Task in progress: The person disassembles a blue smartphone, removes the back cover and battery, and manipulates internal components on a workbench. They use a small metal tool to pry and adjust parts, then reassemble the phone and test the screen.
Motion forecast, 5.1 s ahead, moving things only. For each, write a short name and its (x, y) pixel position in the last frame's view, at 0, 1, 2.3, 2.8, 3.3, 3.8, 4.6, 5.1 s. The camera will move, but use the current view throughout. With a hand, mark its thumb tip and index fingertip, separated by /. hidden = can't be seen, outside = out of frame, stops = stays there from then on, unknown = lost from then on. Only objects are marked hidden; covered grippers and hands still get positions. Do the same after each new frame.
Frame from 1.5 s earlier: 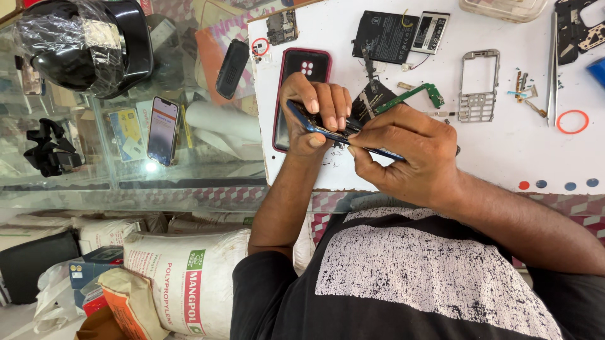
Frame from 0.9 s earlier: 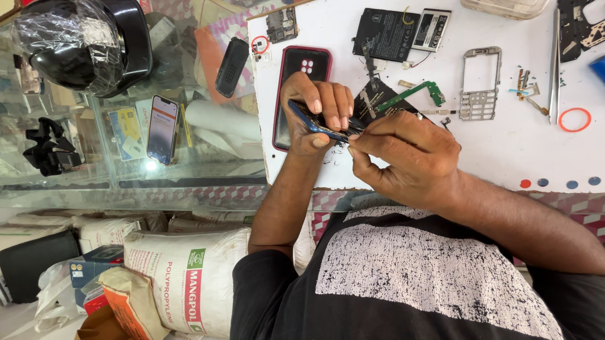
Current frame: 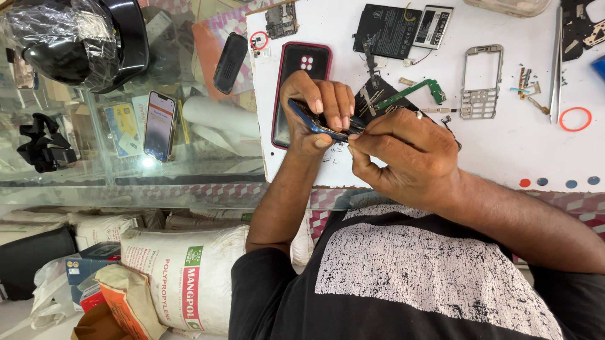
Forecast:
opened blue smartphone: (342, 136) (343, 133) (347, 128) (344, 134) (342, 139) (327, 158) (355, 172) (376, 177)
left hand: (328, 141)/(315, 105) (320, 133)/(312, 101) (335, 132)/(316, 103) (324, 141)/(313, 109) (315, 142)/(312, 104) (293, 142)/(318, 90) (317, 129)/(376, 92) (354, 132)/(396, 120)
right hand: (355, 140)/(359, 142) (352, 137)/(355, 133) (354, 132)/(360, 133) (348, 140)/(351, 141) (350, 140)/(356, 135) (327, 151)/(331, 137) (410, 85)/(407, 69) (396, 116)/(395, 86)

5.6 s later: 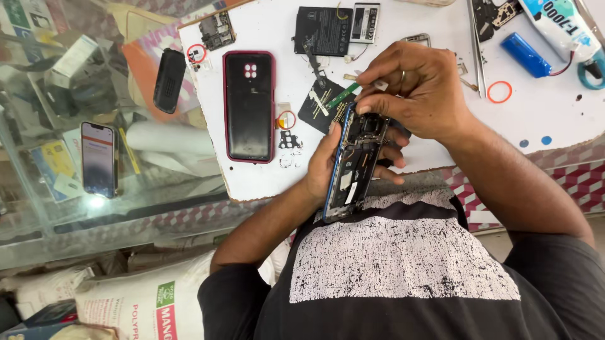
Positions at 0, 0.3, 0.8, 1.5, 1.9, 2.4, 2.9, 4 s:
small metal pry blade: (380, 85) (381, 81) (354, 96) (349, 116) (349, 117) (349, 117) (351, 116) (344, 121)
left hand: (331, 119)/(391, 128) (336, 115)/(387, 120) (332, 116)/(377, 113) (328, 115)/(365, 88) (327, 115)/(366, 89) (334, 121)/(367, 89) (344, 136)/(365, 95) (351, 152)/(367, 94)
right hand: (361, 98)/(366, 80) (367, 89)/(369, 73) (368, 97)/(365, 91) (359, 117)/(355, 111) (359, 116)/(356, 111) (360, 117)/(356, 112) (358, 117)/(360, 103) (348, 122)/(351, 122)

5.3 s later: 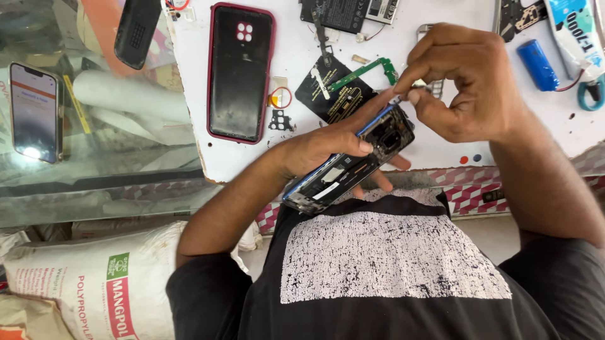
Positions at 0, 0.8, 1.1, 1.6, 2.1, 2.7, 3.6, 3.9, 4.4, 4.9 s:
opened blue smartphone: (348, 162) (333, 31) (287, 20) outside outside (380, 7) (261, 1) (264, 14) (291, 15) (297, 14)
small metal pry blade: (397, 98) hidden hidden hidden hidden hidden (364, 74) (388, 55) (376, 74) (377, 73)
smartphone with lit screen: (35, 112) (35, 112) (35, 112) (35, 112) outside outside outside stops
left hand: (368, 147)/(391, 90) (338, 88)/(339, 57) (340, 60)/(336, 38) (137, 81)/(47, 54) outside outside (332, 56)/(306, 23) (325, 65)/(295, 31) (336, 74)/(308, 33) (336, 72)/(310, 29)
right hand: (414, 91)/(399, 85) (427, 40)/(417, 48) (380, 58)/(373, 67) (426, 45)/(419, 55) (456, 47)/(450, 55) (457, 55)/(448, 61) (348, 88)/(355, 64) (392, 54)/(394, 41) (387, 74)/(378, 70) (387, 72)/(381, 67)

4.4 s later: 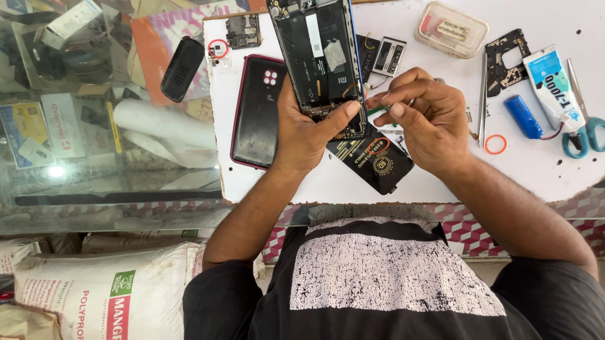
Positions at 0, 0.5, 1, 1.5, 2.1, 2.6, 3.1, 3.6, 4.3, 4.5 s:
opened blue smartphone: (320, 59) (324, 58) (334, 59) (340, 70) (347, 74) (354, 76) (351, 74) (327, 60) (331, 62) (332, 63)
small metal pry blade: (386, 107) (386, 107) (385, 105) (383, 107) (396, 105) (398, 106) (399, 105) (387, 109) (379, 116) (378, 117)
left hand: (353, 104)/(332, 72) (352, 103)/(333, 70) (359, 106)/(341, 71) (364, 116)/(347, 79) (360, 127)/(354, 76) (357, 134)/(357, 80) (361, 129)/(352, 74) (362, 110)/(336, 70) stops
right hand: (395, 107)/(387, 104) (394, 106)/(389, 102) (397, 100)/(395, 95) (395, 101)/(392, 96) (398, 105)/(397, 101) (401, 106)/(401, 101) (401, 105)/(401, 100) (394, 107)/(393, 105) (388, 116)/(384, 111) (386, 117)/(382, 111)

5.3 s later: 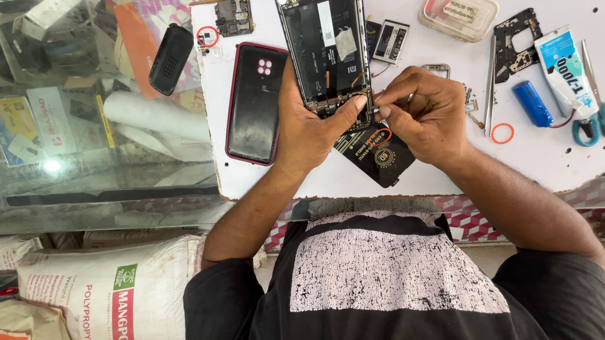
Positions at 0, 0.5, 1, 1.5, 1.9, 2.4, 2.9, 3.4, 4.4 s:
left hand: (361, 96)/(337, 62) (359, 97)/(334, 61) (361, 99)/(337, 61) (364, 99)/(339, 66) (363, 102)/(337, 65) (358, 108)/(342, 54) (357, 107)/(341, 55) (360, 104)/(339, 55) (362, 101)/(338, 53)
right hand: (386, 106)/(383, 104) (388, 109)/(385, 107) (386, 106)/(383, 106) (388, 108)/(383, 108) (388, 108)/(386, 106) (388, 116)/(383, 112) (383, 119)/(381, 113) (382, 114)/(382, 111) (381, 112)/(381, 111)

